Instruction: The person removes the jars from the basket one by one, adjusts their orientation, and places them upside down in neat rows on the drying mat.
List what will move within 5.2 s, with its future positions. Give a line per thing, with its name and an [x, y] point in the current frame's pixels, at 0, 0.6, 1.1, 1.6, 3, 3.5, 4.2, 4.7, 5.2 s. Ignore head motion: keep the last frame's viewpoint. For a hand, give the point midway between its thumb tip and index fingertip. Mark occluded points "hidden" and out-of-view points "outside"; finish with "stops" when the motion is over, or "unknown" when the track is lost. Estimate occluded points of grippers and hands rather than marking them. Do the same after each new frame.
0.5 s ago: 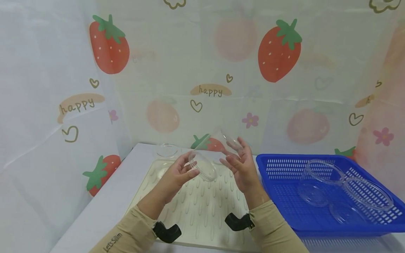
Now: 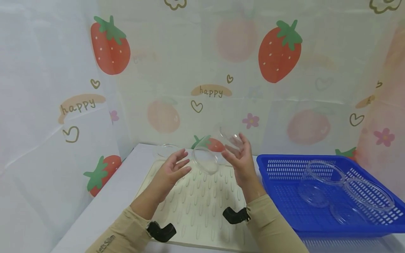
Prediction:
clear plastic jar: [218, 149] [215, 155] [218, 161] [218, 165] stops
left hand: [187, 157] [186, 159] [187, 160] [188, 161] [187, 160] [188, 157] [195, 154] [214, 152] [238, 157]
right hand: [228, 141] [219, 146] [221, 151] [221, 155] [227, 143] [227, 134] [262, 124] [298, 131] [326, 143]

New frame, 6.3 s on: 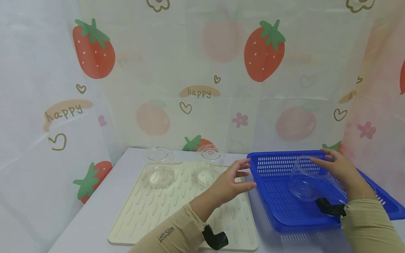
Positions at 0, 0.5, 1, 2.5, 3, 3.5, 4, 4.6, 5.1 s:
clear plastic jar: [308, 179] [299, 177] [285, 177] [272, 174] [271, 174] [273, 172] [273, 171] [274, 166] [276, 157]
left hand: [248, 168] [245, 168] [243, 168] [239, 170] [238, 170] [238, 170] [238, 169] [236, 167] [230, 163]
right hand: [305, 151] [299, 156] [288, 160] [272, 162] [268, 163] [268, 159] [267, 159] [268, 155] [271, 147]

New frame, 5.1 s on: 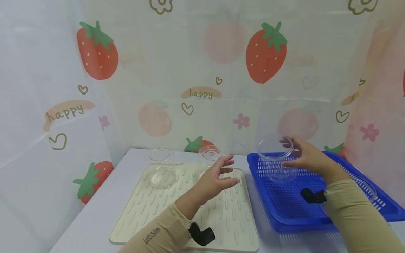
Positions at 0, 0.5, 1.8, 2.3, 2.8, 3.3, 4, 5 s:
clear plastic jar: [277, 158] [269, 149] [209, 168] [207, 175] [206, 176] [205, 172] [197, 158] [197, 157]
left hand: [232, 164] [221, 157] [196, 166] [199, 171] [199, 174] [195, 169] [177, 154] [176, 156]
right hand: [272, 149] [266, 143] [209, 166] [205, 171] [206, 173] [206, 168] [210, 152] [211, 154]

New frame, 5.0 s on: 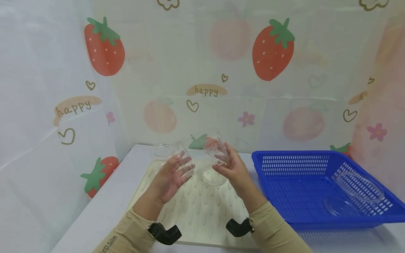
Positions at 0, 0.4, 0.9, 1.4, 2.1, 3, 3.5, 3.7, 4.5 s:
clear plastic jar: [202, 154] [207, 154] [210, 155] [209, 156] [193, 170] [177, 192] [175, 193] [175, 193] [177, 191]
left hand: [182, 153] [187, 154] [191, 160] [184, 159] [171, 162] [159, 169] [157, 169] [157, 169] [154, 166]
right hand: [216, 152] [222, 147] [225, 146] [218, 148] [196, 160] [181, 177] [178, 181] [179, 182] [185, 170]

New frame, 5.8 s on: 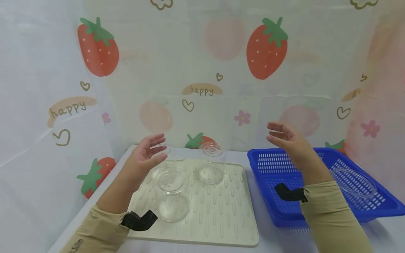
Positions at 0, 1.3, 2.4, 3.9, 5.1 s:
clear plastic jar: [349, 189] [349, 189] [345, 192] [319, 190] [285, 185]
left hand: [166, 144] [227, 160] [231, 165] [228, 165] [225, 167]
right hand: [260, 131] [342, 152] [345, 167] [314, 173] [286, 174]

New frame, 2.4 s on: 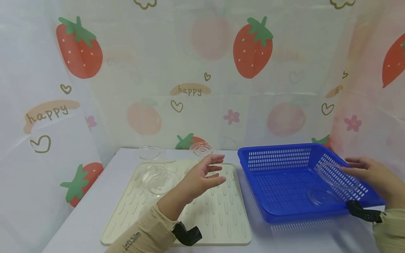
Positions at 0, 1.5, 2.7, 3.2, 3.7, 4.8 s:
clear plastic jar: [331, 186] [307, 185] [274, 182] [270, 181] [268, 180] [268, 173]
right hand: [331, 161] [302, 169] [276, 171] [269, 169] [268, 170] [263, 162]

